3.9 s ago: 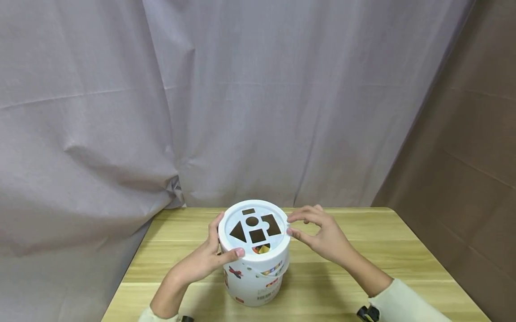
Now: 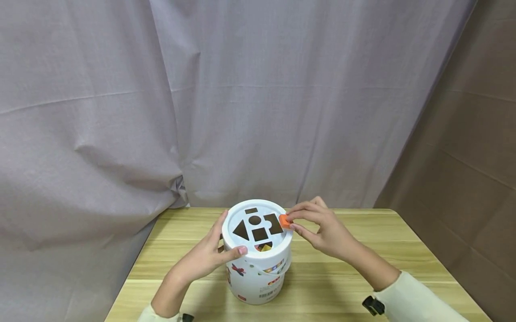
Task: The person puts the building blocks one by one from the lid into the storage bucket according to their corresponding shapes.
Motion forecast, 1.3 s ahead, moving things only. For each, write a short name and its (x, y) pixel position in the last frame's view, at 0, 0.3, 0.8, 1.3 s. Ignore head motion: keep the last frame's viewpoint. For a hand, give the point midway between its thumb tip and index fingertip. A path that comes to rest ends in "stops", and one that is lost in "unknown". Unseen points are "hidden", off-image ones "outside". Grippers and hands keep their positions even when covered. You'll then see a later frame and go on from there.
orange cube block with white marking: hidden (271, 224) (260, 232) (259, 233)

